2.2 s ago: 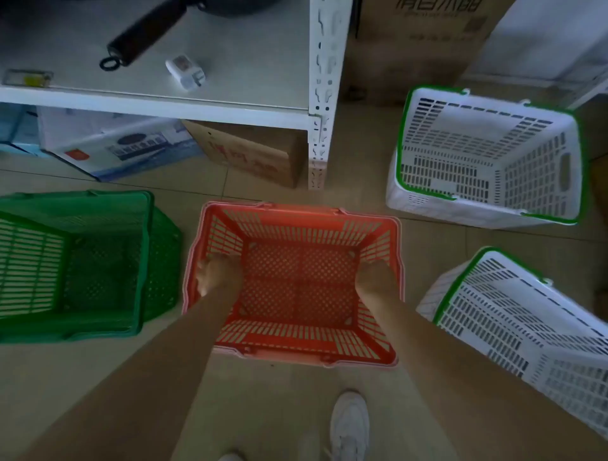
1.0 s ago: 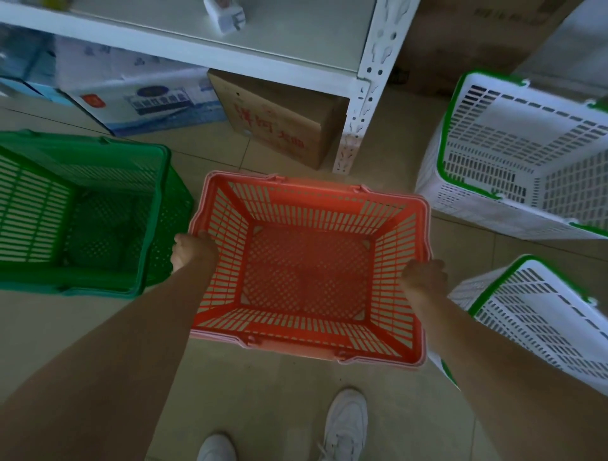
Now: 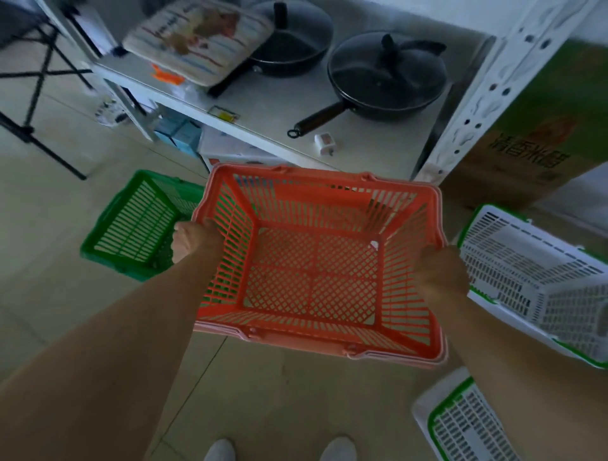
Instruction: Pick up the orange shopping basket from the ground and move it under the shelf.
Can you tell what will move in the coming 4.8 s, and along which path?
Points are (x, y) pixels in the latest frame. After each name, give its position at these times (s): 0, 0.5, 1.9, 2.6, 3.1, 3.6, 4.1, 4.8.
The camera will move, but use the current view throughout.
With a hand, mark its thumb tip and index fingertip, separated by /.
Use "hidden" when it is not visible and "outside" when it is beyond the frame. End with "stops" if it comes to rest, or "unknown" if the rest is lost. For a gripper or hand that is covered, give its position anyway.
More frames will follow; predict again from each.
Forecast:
orange shopping basket: (315, 265) (241, 235) (149, 203) (180, 231) (189, 238) (193, 244) (224, 257) (293, 283)
left hand: (204, 218)/(185, 232) (114, 196)/(95, 212) (36, 154)/(34, 167) (96, 198)/(90, 199) (113, 207)/(104, 204) (117, 212)/(108, 216) (151, 225)/(140, 228) (228, 239)/(215, 238)
right hand: (438, 247)/(442, 258) (344, 196)/(353, 211) (210, 178)/(223, 195) (240, 220)/(251, 229) (249, 234)/(256, 237) (248, 242)/(260, 247) (284, 256)/(295, 263) (365, 302)/(374, 309)

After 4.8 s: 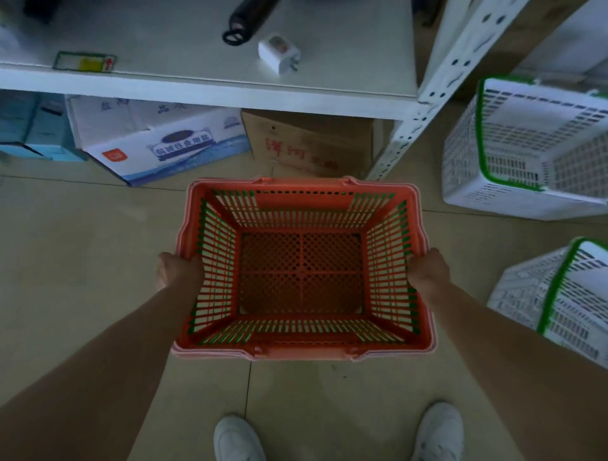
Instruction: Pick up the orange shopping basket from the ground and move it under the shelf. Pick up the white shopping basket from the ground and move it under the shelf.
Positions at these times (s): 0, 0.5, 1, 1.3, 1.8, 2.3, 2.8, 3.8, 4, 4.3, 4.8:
orange shopping basket: (303, 270) (352, 264) (358, 264) (359, 251) stops
white basket with green handles: (565, 299) (565, 299) (565, 299) (565, 299) (565, 299) (565, 299) (565, 299) (546, 343) (556, 341) (588, 335) outside
left hand: (196, 257)/(175, 263) (258, 247)/(238, 250) (274, 241)/(247, 223) (353, 235)/(344, 218) (512, 266)/(512, 266) (589, 309)/(582, 312) (580, 290)/(551, 268) (548, 276)/(522, 284) (552, 284)/(529, 267) (576, 270)/(557, 270) outside/(585, 226)
right hand: (414, 256)/(424, 259) (468, 254)/(470, 260) (481, 252)/(488, 246) (458, 238)/(455, 225) (538, 255)/(533, 264) outside outside outside outside outside outside

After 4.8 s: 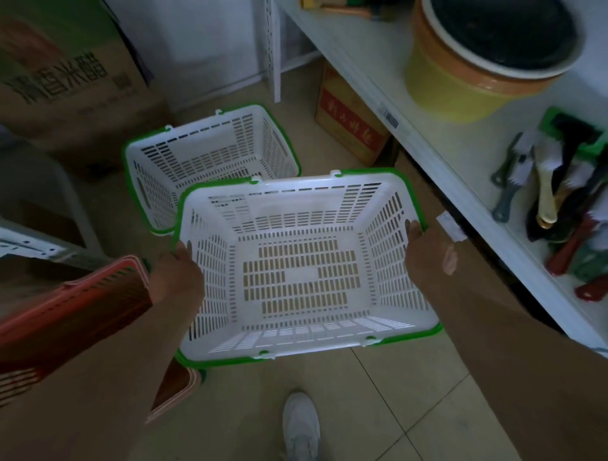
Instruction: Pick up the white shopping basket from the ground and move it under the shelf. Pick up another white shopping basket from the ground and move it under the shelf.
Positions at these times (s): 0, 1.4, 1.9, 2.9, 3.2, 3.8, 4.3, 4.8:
white basket with green handles: (304, 269) (21, 373) (64, 379) (100, 368) (100, 368) (74, 386) stops
left hand: (174, 255)/(175, 265) outside outside outside outside (59, 312)/(73, 314) (150, 233)/(153, 231) (152, 155)/(162, 172)
right hand: (419, 217)/(426, 231) (97, 254)/(134, 265) (126, 286)/(149, 293) (147, 296)/(163, 306) (159, 299)/(167, 301) (143, 268)/(156, 267) (191, 211)/(199, 223) (237, 145)/(247, 163)

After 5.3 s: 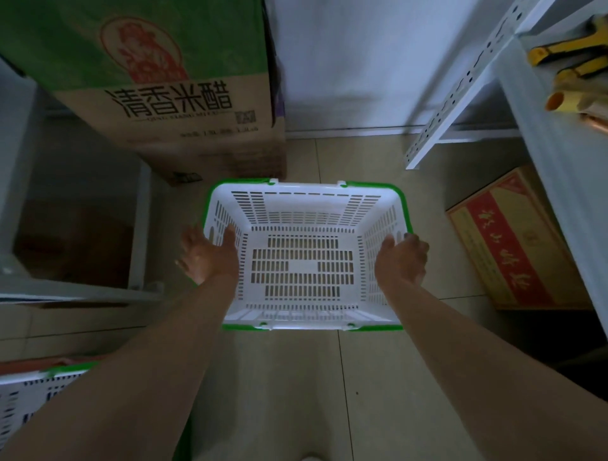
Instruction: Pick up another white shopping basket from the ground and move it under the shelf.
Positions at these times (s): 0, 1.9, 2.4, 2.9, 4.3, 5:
white basket with green handles: (306, 257) (311, 285) (93, 424) outside outside outside
left hand: (229, 227)/(195, 227) (109, 257)/(129, 277) outside outside outside outside

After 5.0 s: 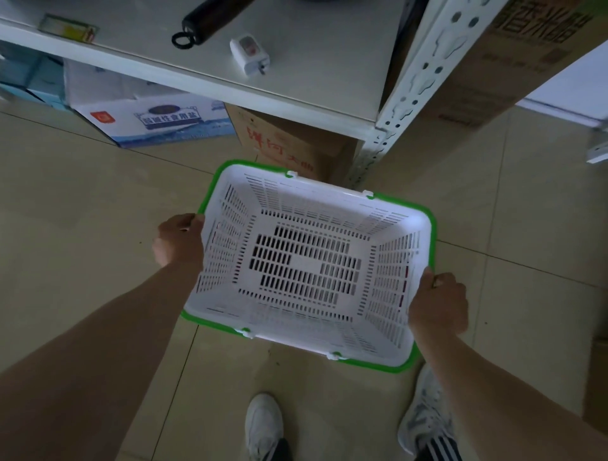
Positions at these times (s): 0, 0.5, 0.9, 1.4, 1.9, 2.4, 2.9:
orange shopping basket: hidden hidden hidden (395, 288) (517, 268) (561, 217) (523, 170)
white basket with green handles: (308, 265) (308, 264) (316, 272) (395, 280) (517, 261) (561, 209) (524, 164)
left hand: (197, 214)/(191, 216) (204, 212)/(206, 250) unknown
right hand: (435, 268)/(438, 284) (413, 263)/(405, 294) (421, 261)/(419, 291) (503, 263)/(501, 300) outside outside outside

